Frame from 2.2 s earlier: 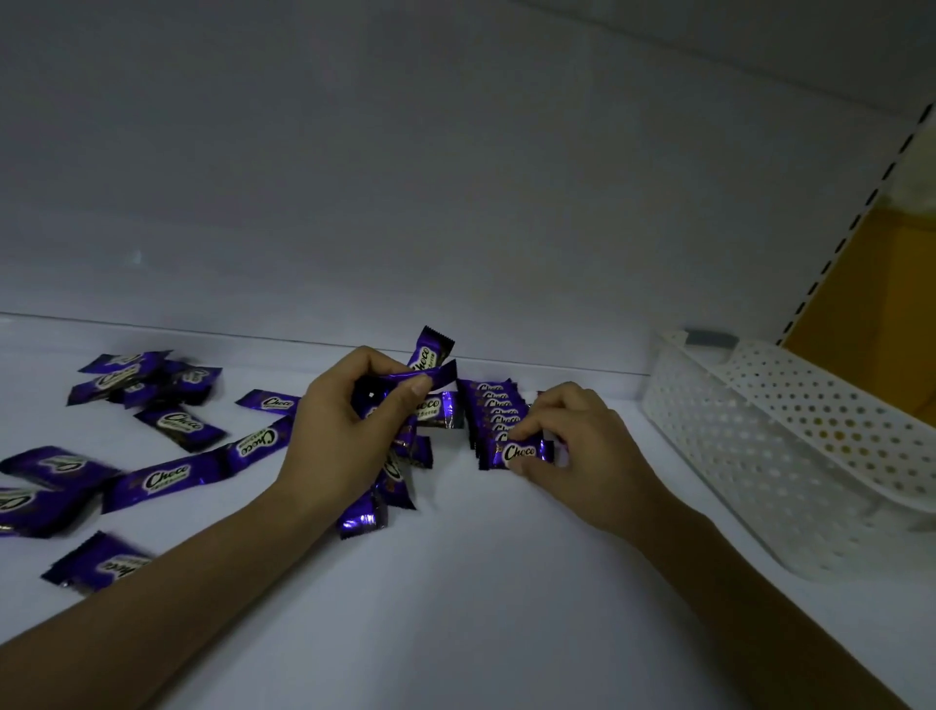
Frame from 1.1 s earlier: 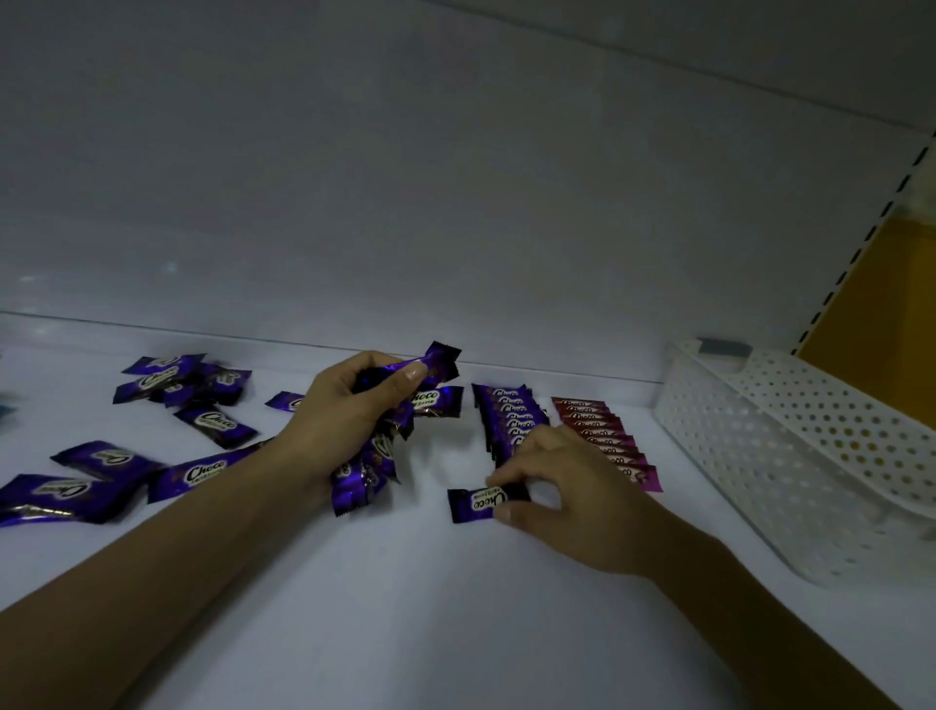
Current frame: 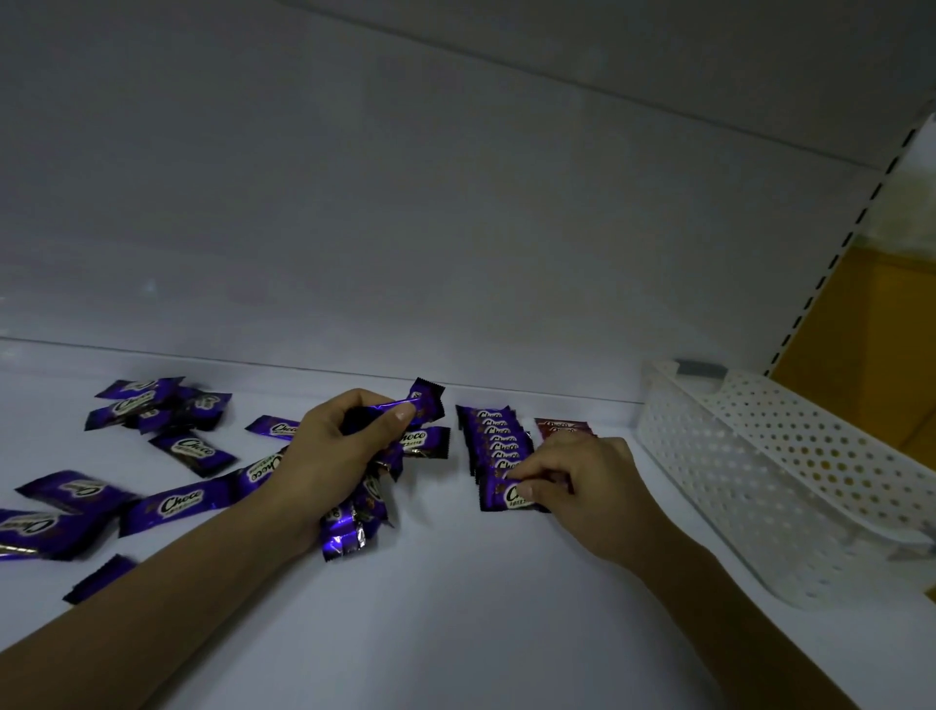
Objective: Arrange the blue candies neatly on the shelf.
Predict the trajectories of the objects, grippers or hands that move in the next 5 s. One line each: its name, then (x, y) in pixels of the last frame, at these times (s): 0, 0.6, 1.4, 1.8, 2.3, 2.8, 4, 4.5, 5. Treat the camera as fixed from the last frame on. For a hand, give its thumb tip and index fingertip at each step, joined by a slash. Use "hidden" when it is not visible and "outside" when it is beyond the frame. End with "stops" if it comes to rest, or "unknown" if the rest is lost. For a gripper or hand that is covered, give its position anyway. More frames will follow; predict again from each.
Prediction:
bunch of purple candies: (383, 461) (431, 479) (399, 478) (416, 484) (394, 475) (389, 474) (392, 469) (405, 482) (398, 488)
purple Choco candy: hidden (517, 436) (521, 504) (517, 507) (517, 507) (517, 507) hidden hidden hidden
purple Choco candy: hidden hidden (438, 434) (464, 453) (513, 459) (519, 494) (519, 515) (511, 520) (511, 520)
left hand: (410, 406)/(409, 416) (475, 464)/(473, 460) (439, 435)/(435, 432) (465, 459)/(459, 450) (433, 445)/(435, 434) (425, 438)/(427, 429) (428, 428)/(432, 425) (458, 429)/(465, 420) (452, 440)/(458, 439)
right hand: (511, 479)/(503, 466) (525, 419)/(503, 426) (526, 498)/(516, 483) (483, 475)/(477, 439) (518, 459)/(523, 464) (518, 498)/(523, 466) (514, 503)/(526, 490) (465, 472)/(466, 467) (481, 459)/(484, 436)

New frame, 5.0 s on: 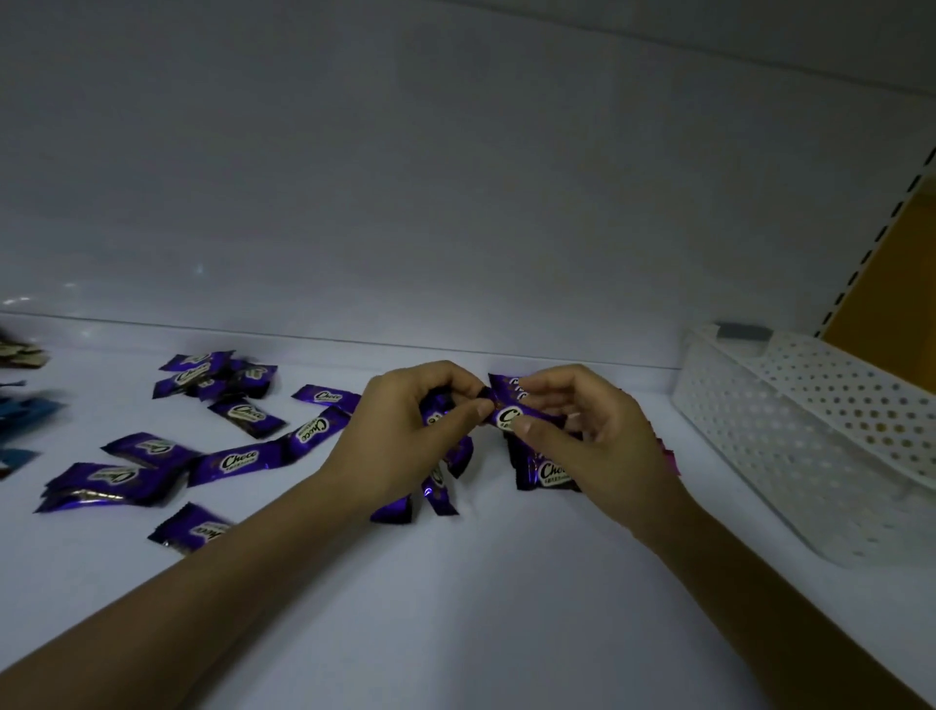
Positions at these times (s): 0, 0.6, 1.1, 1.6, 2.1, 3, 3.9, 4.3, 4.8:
bunch of purple candies: (436, 447) (443, 462) (443, 453) (435, 416) (431, 404) (425, 439) (429, 445) (467, 454) (477, 476)
purple Choco candy: (516, 419) (566, 498) (559, 485) hidden hidden (542, 446) hidden hidden hidden
purple Choco candy: hidden hidden hidden hidden (489, 482) (466, 535) (563, 502) stops
left hand: (486, 401)/(491, 399) (492, 412)/(500, 410) (486, 398)/(492, 399) (454, 330)/(467, 328) (440, 323)/(446, 317) (438, 369)/(441, 374) (445, 376)/(448, 381) (491, 377)/(499, 389) (530, 398)/(531, 398)
right hand: (514, 419)/(516, 397) (555, 504)/(563, 483) (550, 486)/(551, 464) (472, 466)/(474, 430) (485, 490)/(480, 459) (473, 517)/(468, 522) (560, 501)/(568, 487) (517, 453)/(530, 456) (507, 457)/(507, 424)

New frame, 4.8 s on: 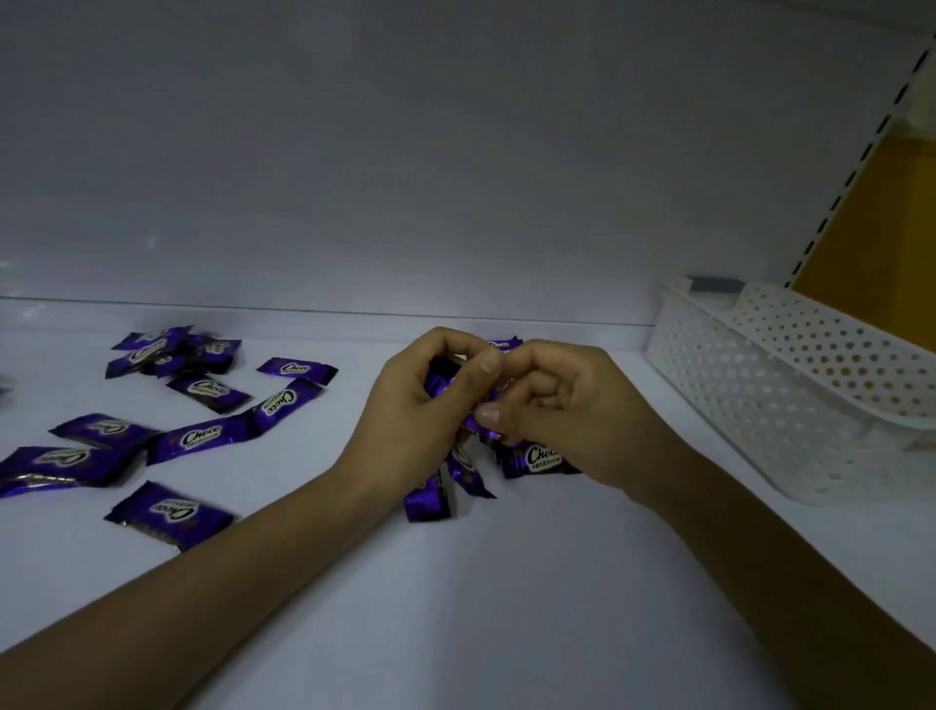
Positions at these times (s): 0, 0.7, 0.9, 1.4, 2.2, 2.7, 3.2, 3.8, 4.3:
bunch of purple candies: (446, 436) (423, 440) (424, 441) (431, 449) (388, 448) (384, 459) (384, 473) (380, 459) (373, 461)
purple Choco candy: (484, 410) (491, 382) (507, 378) (529, 385) (562, 423) (550, 472) stops
left hand: (497, 354)/(499, 356) (474, 360)/(481, 371) (483, 376)/(488, 369) (491, 388)/(485, 394) (452, 377)/(450, 391) (455, 392)/(459, 400) (464, 415)/(473, 365) (475, 427)/(487, 377) (473, 428)/(481, 376)
right hand: (477, 416)/(475, 382) (506, 402)/(496, 382) (515, 375)/(508, 340) (514, 400)/(518, 376) (561, 413)/(556, 417) (546, 463)/(552, 453) (595, 363)/(582, 366) (557, 376)/(547, 356) (541, 382)/(534, 362)

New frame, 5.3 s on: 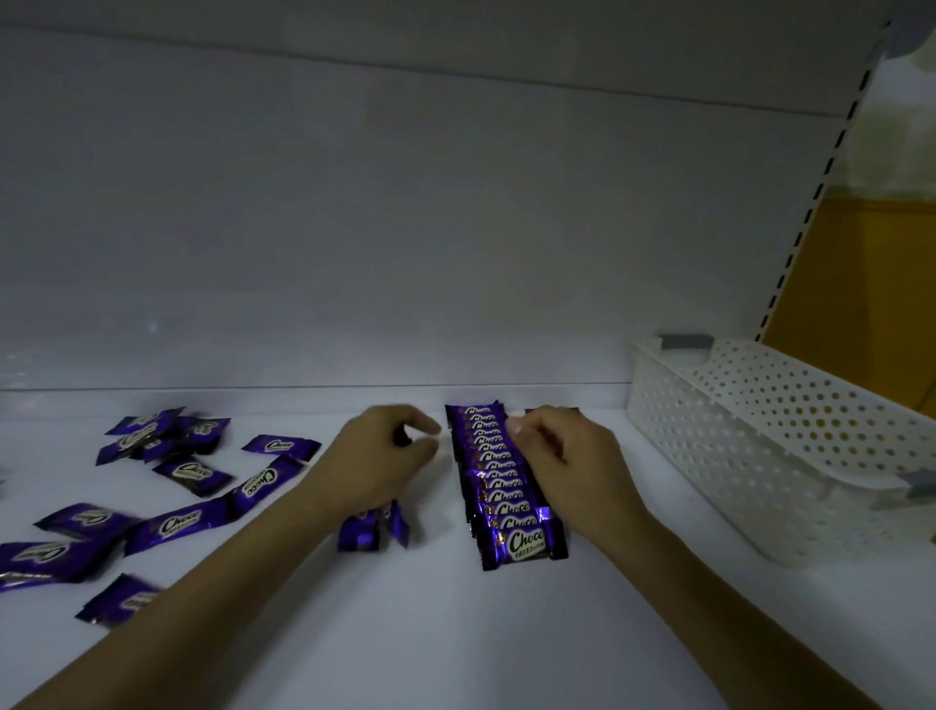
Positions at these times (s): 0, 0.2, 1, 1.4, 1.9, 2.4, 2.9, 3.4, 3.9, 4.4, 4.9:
bunch of purple candies: (376, 512) (400, 450) (444, 456) (436, 462) (445, 445) (412, 437) (411, 436) (413, 438) (480, 441) (497, 465) (442, 422)
purple Choco candy: hidden hidden (499, 416) (514, 396) (515, 404) (537, 545) (530, 560) stops
purple Choco candy: hidden hidden hidden hidden hidden hidden hidden hidden (517, 457) (526, 456) (536, 546)
left hand: (435, 429)/(444, 421) (408, 363)/(421, 363) (463, 407)/(475, 405) (449, 417)/(464, 412) (484, 425)/(484, 441) (421, 392)/(436, 411) (412, 393)/(426, 409) (417, 393)/(430, 412) (505, 407)/(527, 425) (503, 424)/(534, 449) (435, 424)/(464, 379)
right hand: (506, 415)/(512, 434) (412, 497)/(431, 422) (519, 401)/(504, 424) (540, 386)/(511, 399) (513, 417)/(504, 409) (525, 526)/(517, 515) (507, 544)/(512, 525) (506, 568)/(510, 536) (529, 473)/(526, 441) (534, 468)/(534, 445) (540, 550)/(543, 528)

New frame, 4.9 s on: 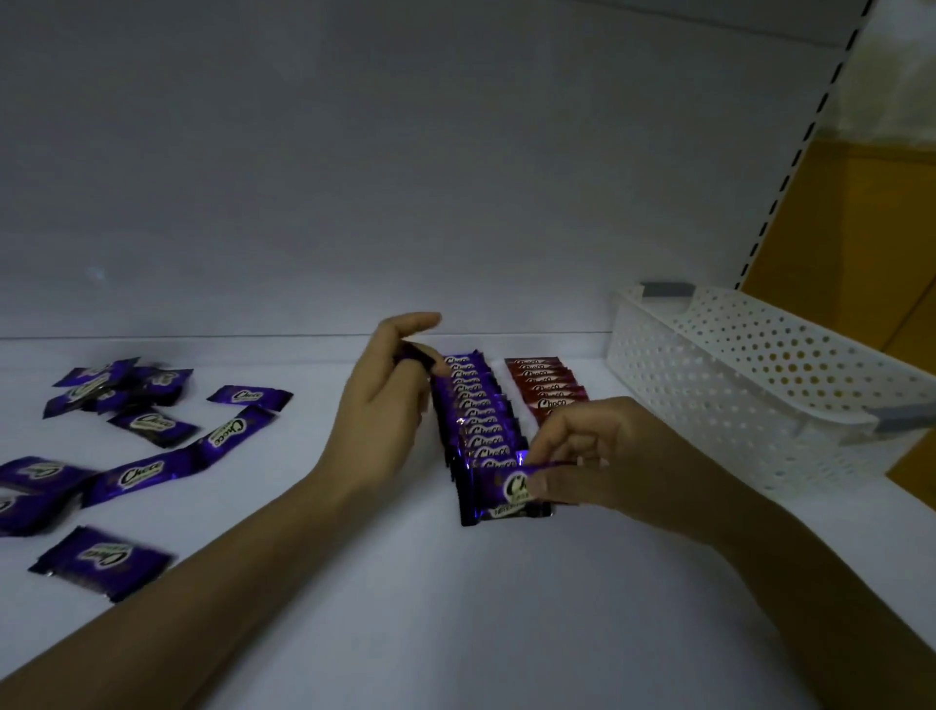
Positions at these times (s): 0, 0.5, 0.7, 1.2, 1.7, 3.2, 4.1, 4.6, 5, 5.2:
purple Choco candy: (518, 486) (509, 516) (514, 515) (515, 515) hidden hidden hidden hidden hidden hidden
purple Choco candy: hidden (422, 349) (455, 353) (516, 423) (513, 533) (522, 530) hidden hidden hidden hidden
purple Choco candy: hidden hidden hidden hidden (378, 356) (535, 393) (521, 548) (525, 553) (518, 545) (518, 547)
left hand: (412, 368)/(443, 321) (434, 353)/(444, 348) (461, 359)/(473, 374) (508, 392)/(536, 358) (391, 350)/(407, 315) (531, 407)/(521, 417) (448, 401)/(456, 349) (425, 370)/(415, 325) stops
right hand: (521, 490)/(524, 469) (507, 517)/(516, 492) (509, 500)/(526, 487) (553, 398)/(545, 400) (512, 525)/(510, 510) (546, 398)/(550, 383) (531, 547)/(528, 521) (520, 553)/(517, 517) (515, 547)/(513, 517) (519, 558)/(518, 524)

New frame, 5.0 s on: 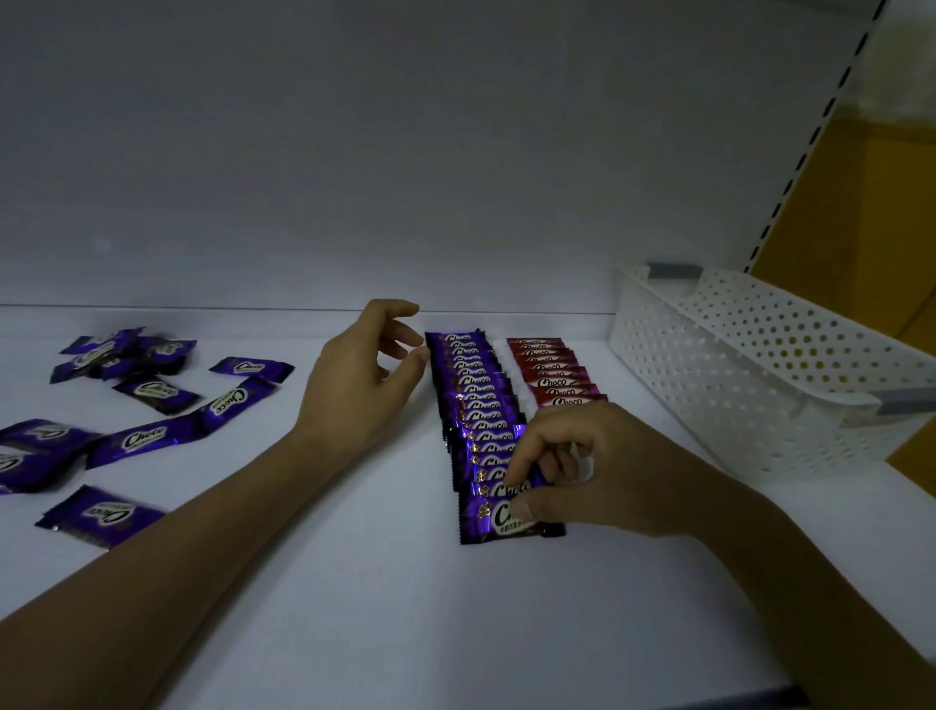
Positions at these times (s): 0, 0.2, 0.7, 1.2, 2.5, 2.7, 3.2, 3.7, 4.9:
bunch of purple candies: (139, 438) (139, 438) (139, 438) (139, 438) (219, 421) (235, 428) (171, 382) (355, 341) (382, 379)
purple Choco candy: hidden hidden hidden hidden hidden hidden (232, 412) (478, 368) (521, 539)
left hand: (423, 345)/(415, 304) (423, 346)/(417, 305) (427, 350)/(426, 317) (396, 377)/(436, 359) (250, 433)/(233, 362) (251, 426)/(241, 389) (216, 385)/(194, 361) (388, 319)/(374, 318) (426, 365)/(404, 353)
right hand: (509, 518)/(507, 489) (512, 529)/(512, 495) (509, 513)/(515, 485) (509, 419)/(482, 369) (236, 396)/(197, 347) (237, 404)/(203, 361) (225, 432)/(199, 397) (463, 379)/(470, 379) (518, 528)/(514, 495)

